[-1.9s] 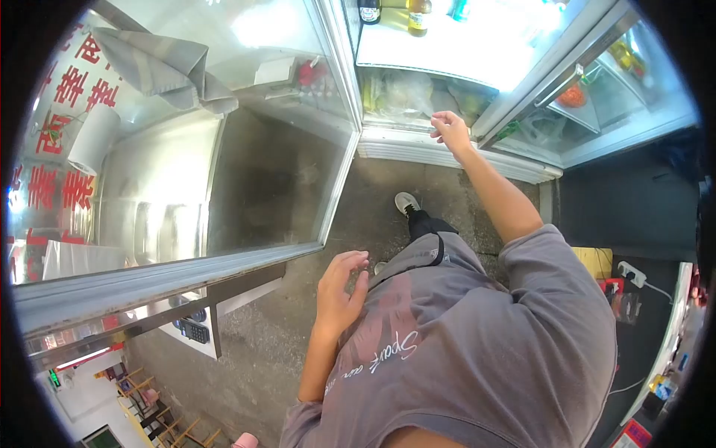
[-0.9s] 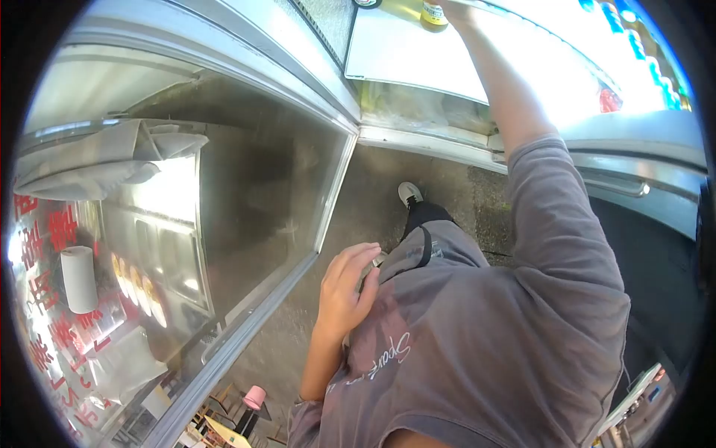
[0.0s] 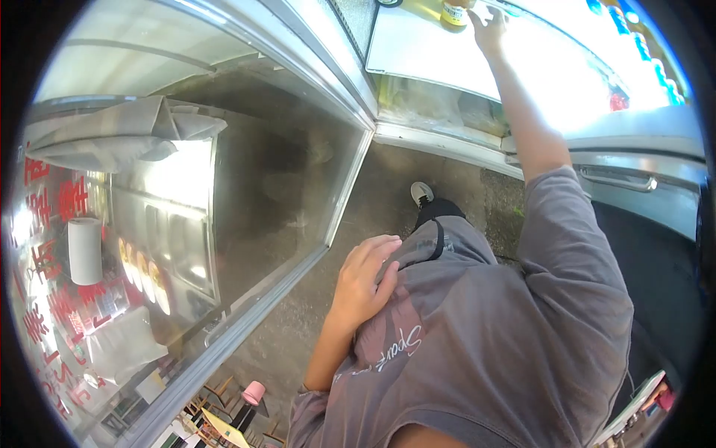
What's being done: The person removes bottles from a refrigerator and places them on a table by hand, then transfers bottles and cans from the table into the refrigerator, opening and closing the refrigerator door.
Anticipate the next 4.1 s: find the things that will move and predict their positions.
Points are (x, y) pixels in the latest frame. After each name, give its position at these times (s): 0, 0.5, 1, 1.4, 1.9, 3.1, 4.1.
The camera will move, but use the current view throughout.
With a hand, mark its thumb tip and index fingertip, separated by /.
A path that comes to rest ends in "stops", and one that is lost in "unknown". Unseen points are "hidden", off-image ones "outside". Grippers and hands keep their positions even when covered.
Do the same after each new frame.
glass refrigerator door: (190, 213) (190, 213) (180, 215) (174, 196) (183, 216) (191, 213) (176, 207)
left hand: (393, 265)/(396, 245) (322, 358)/(315, 358) (227, 374)/(214, 357) (227, 357)/(216, 336) (238, 377)/(220, 361) (213, 340)/(211, 330) (260, 349)/(264, 331)
right hand: (468, 12)/(489, 7) (434, 193)/(437, 188) (444, 249)/(444, 244) (445, 254)/(447, 248) (456, 220)/(460, 216) outside (410, 282)/(409, 271)

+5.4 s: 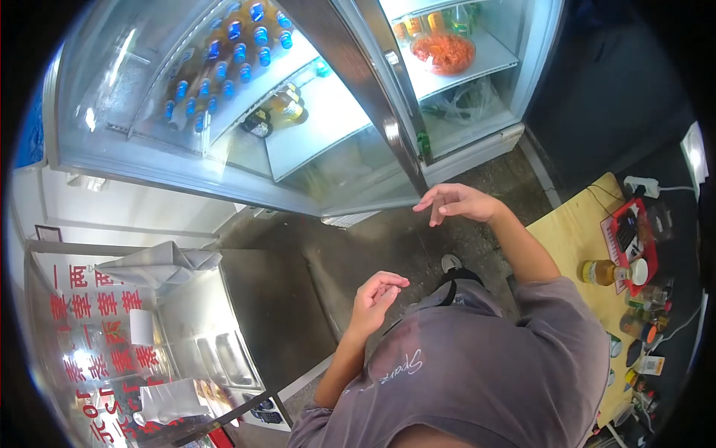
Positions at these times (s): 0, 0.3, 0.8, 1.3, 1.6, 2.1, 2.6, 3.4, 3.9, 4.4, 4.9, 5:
glass refrigerator door: (252, 112) (274, 113) (274, 113) (274, 113) (274, 113) (274, 113) (274, 113) (274, 113) (274, 113) (274, 113) (266, 122) (267, 126)
golden beer bottle: (602, 272) (602, 272) (602, 272) (602, 272) (602, 272) (603, 271) (592, 261) (552, 278) (474, 196) (414, 127) (419, 131) (430, 145)
left hand: (393, 287)/(402, 283) (400, 283)/(407, 288) (393, 318)/(406, 304) (444, 363)/(479, 364) (474, 387)/(510, 384) (498, 434)/(516, 417) (434, 423)/(448, 409) (369, 362)/(382, 353) (364, 329)/(375, 319) (364, 299)/(371, 287) (338, 321)/(345, 308) (338, 326)/(344, 314)
right hand: (440, 213)/(423, 204) (440, 226)/(427, 218) (419, 337)/(417, 317) (417, 392)/(420, 367) (486, 389)/(503, 365) (611, 303)/(631, 296) (613, 258)/(616, 253) (570, 265)/(567, 269) (457, 165)/(457, 152) (378, 91)/(382, 75) (382, 96)/(380, 86) (393, 117)/(389, 102)

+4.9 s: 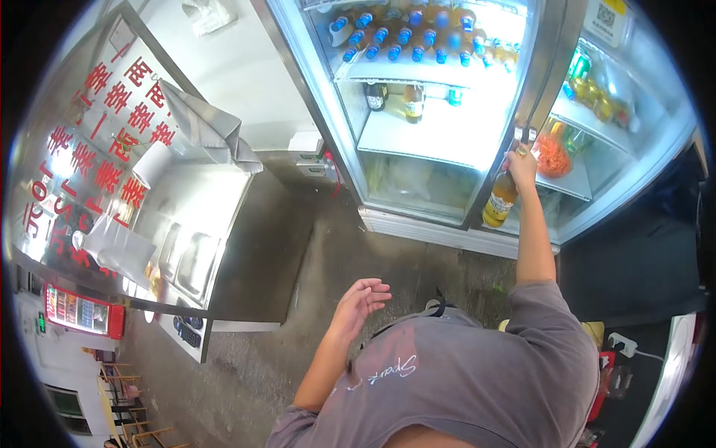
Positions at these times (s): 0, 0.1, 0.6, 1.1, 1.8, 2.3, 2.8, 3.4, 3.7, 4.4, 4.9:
glass refrigerator door: (420, 101) (422, 104) (406, 121) (304, 144) (232, 193) (226, 201) stops
golden beer bottle: (502, 196) (503, 212) (490, 305) (452, 298) (399, 198) (401, 115) (403, 115) (408, 119) (410, 120) (411, 112) (411, 111)
left hand: (368, 287)/(379, 281) (363, 292)/(372, 286) (368, 308)/(377, 287) (307, 330)/(302, 309) (272, 330)/(249, 331) (337, 225)/(339, 214) (342, 201)/(344, 191) (345, 208)/(347, 199) unknown
right hand: (508, 153)/(510, 145) (507, 172)/(509, 160) (493, 272)/(489, 260) (447, 265)/(443, 253) (393, 166)/(390, 160) (394, 96)/(395, 94) (396, 95)/(400, 97) (402, 136)/(418, 135) (407, 136)/(421, 135) (409, 123)/(421, 125) (410, 122)/(422, 124)

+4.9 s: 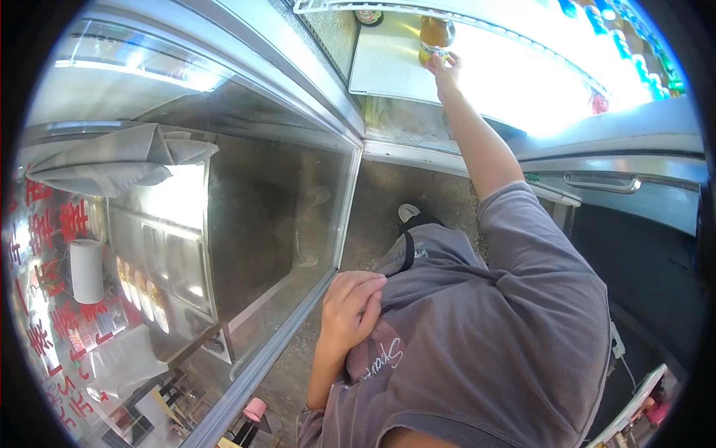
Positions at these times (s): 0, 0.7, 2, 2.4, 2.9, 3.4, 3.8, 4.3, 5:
glass refrigerator door: (190, 224) (190, 224) (170, 188) (157, 194) (317, 96) (443, 89) (454, 83) (460, 65) (460, 65)
left hand: (377, 291)/(381, 281) (384, 285)/(388, 274) (237, 386)/(227, 367) (258, 398)/(268, 386) (362, 409)/(367, 407) (394, 404)/(400, 403) (385, 407)/(382, 409) (381, 417)/(379, 416) (453, 434)/(456, 433)
right hand: (433, 52)/(448, 53) (434, 55)/(452, 58) (463, 293)/(460, 286) (439, 342)/(434, 333) (422, 435)/(396, 419) (496, 386)/(498, 361) (469, 370)/(470, 351) (446, 387)/(448, 369) (495, 429)/(499, 424)

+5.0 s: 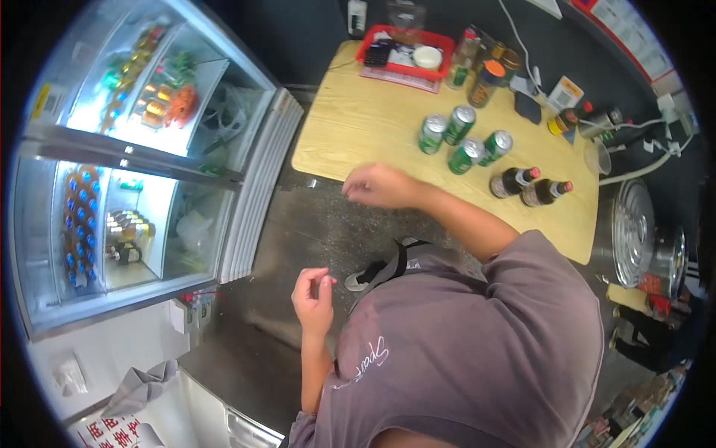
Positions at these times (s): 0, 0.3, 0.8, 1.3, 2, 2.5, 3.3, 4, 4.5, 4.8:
glass refrigerator door: (123, 235) (123, 235) (123, 235) (123, 235) (123, 235) (123, 235) (110, 235) (103, 290) (132, 387) (145, 394)
green drink can: (432, 134) (440, 130) (426, 135) (340, 145) (211, 178) (185, 150) (170, 159) (162, 235) (164, 270) (156, 259)
left hand: (326, 277)/(326, 271) (400, 267)/(403, 258) (347, 275)/(348, 267) (252, 303)/(250, 295) (210, 286)/(201, 275) (140, 176)/(132, 177) (148, 181)/(140, 179) (140, 305)/(112, 318) (159, 390)/(160, 420) (161, 400)/(167, 431)
right hand: (354, 198)/(348, 191) (437, 144)/(443, 118) (426, 139)/(433, 115) (350, 139)/(355, 112) (226, 166)/(219, 145) (201, 148)/(194, 133) (185, 154)/(176, 142) (175, 228)/(162, 219) (174, 260)/(159, 253) (163, 249)/(150, 244)

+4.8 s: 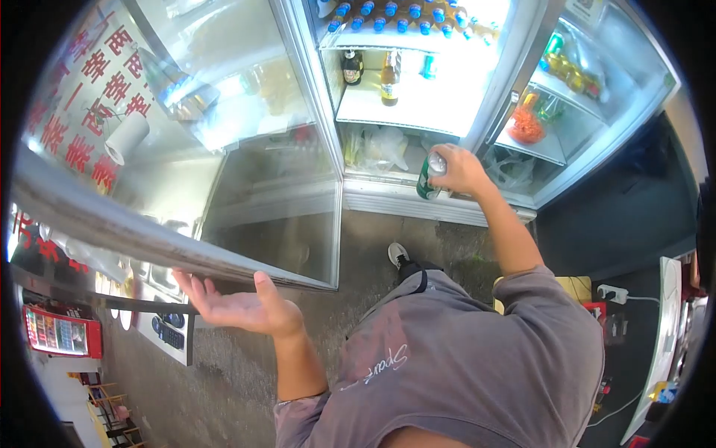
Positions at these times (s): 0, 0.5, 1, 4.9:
glass refrigerator door: (201, 146) (244, 124) stops
green drink can: (431, 176) (432, 107) (431, 100) hidden
left hand: (257, 270)/(188, 278) (371, 161)/(365, 131) (390, 123)/(388, 98) (401, 61)/(409, 47)
right hand: (435, 178)/(435, 152) (436, 108)/(434, 93) (434, 99)/(428, 85) unknown

